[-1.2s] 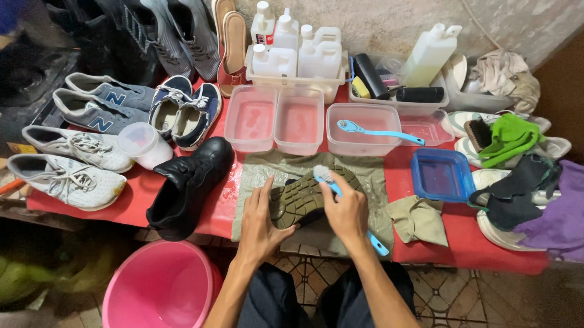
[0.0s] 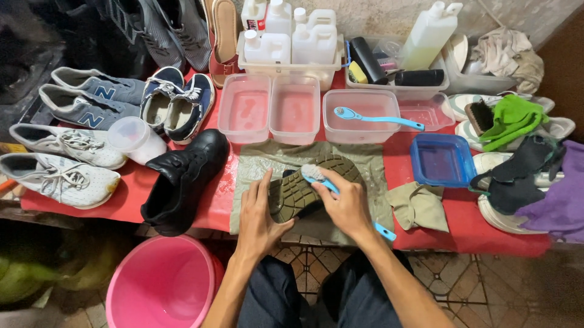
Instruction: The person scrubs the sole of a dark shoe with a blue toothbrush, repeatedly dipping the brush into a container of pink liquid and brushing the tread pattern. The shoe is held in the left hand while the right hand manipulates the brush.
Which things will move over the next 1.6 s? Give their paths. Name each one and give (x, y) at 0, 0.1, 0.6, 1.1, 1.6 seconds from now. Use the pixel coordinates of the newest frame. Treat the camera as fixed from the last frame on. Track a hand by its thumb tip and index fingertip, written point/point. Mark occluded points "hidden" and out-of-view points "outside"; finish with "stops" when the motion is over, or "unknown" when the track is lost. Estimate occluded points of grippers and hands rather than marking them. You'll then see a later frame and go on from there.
blue scrubbing brush: (345, 199) (362, 202) (343, 228) (325, 223) (329, 222)
right hand: (309, 182)/(313, 169) (338, 181)/(343, 172) (317, 210)/(321, 197) (298, 206)/(303, 191) (297, 208)/(302, 190)

